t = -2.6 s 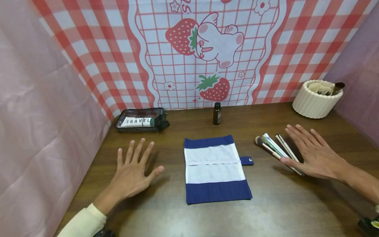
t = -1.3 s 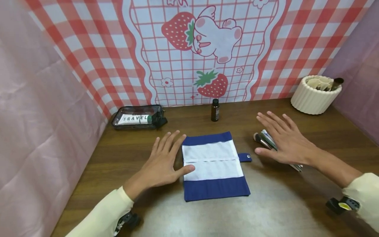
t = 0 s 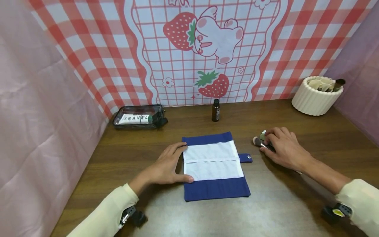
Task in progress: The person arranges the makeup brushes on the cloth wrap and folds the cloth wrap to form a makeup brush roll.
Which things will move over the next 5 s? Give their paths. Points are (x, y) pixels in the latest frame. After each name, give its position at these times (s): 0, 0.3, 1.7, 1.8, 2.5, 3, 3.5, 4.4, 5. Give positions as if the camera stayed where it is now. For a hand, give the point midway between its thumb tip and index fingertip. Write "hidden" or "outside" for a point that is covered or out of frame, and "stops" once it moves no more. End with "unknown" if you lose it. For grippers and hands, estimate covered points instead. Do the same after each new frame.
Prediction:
cream-handled makeup brush with brown head: (265, 146) (261, 146) (233, 131) (230, 130) (217, 126) (201, 127) (195, 130) (186, 134) (182, 136)
right hand: (263, 148) (261, 148) (238, 118) (236, 116) (224, 111) (213, 113) (205, 116) (194, 121) (191, 124)

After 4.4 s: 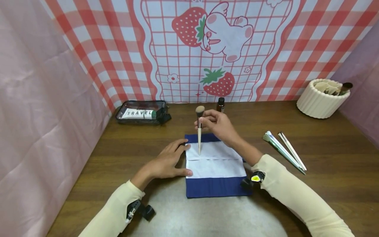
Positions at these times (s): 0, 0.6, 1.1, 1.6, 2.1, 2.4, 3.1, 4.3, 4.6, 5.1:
cream-handled makeup brush with brown head: (200, 131) (196, 133) (195, 136) (195, 140) (195, 140) (195, 141) (194, 148) (194, 153) (194, 155) (194, 158)
right hand: (200, 119) (196, 121) (195, 125) (194, 126) (196, 123) (196, 124) (193, 131) (194, 137) (194, 139) (194, 144)

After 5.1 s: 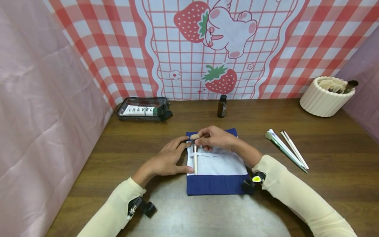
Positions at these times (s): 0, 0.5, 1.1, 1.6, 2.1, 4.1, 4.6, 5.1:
green makeup brush: (285, 151) (285, 151) (285, 151) (285, 151) (290, 153) (260, 131) (248, 128) (237, 127)
right hand: (195, 142) (196, 147) (215, 132) (258, 130) (274, 139) (253, 115) (243, 113) (234, 112)

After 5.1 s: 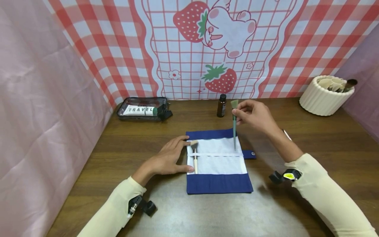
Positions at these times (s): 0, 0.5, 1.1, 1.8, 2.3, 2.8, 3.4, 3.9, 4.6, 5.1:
green makeup brush: (235, 125) (224, 124) (213, 127) (209, 130) (208, 139) (208, 144) (208, 149) (209, 154) stops
right hand: (234, 111) (225, 111) (215, 113) (210, 117) (207, 124) (207, 130) (207, 136) (209, 144) (213, 141) (247, 125)

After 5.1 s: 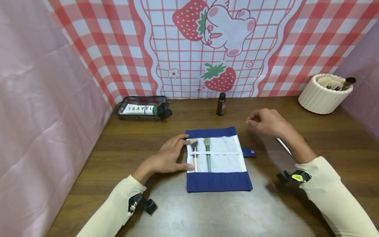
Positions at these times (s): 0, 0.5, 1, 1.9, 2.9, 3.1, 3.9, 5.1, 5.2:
slim lavender-white makeup brush: (283, 146) (283, 146) (282, 146) (264, 129) (226, 126) (222, 130) (218, 141) (218, 154) (218, 155)
right hand: (246, 123) (272, 130) (270, 135) (259, 114) (231, 113) (226, 116) (218, 126) (217, 142) (217, 144)

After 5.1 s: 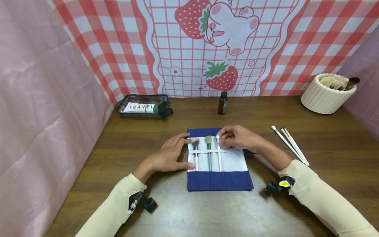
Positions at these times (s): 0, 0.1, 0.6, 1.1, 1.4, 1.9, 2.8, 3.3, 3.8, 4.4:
slim lavender-white makeup brush: (287, 144) (287, 144) (287, 144) (287, 144) (287, 144) (288, 145) (268, 131) (248, 123) (231, 124) (226, 130)
right hand: (219, 141) (218, 143) (220, 143) (257, 129) (276, 130) (279, 135) (264, 121) (248, 111) (232, 114) (227, 119)

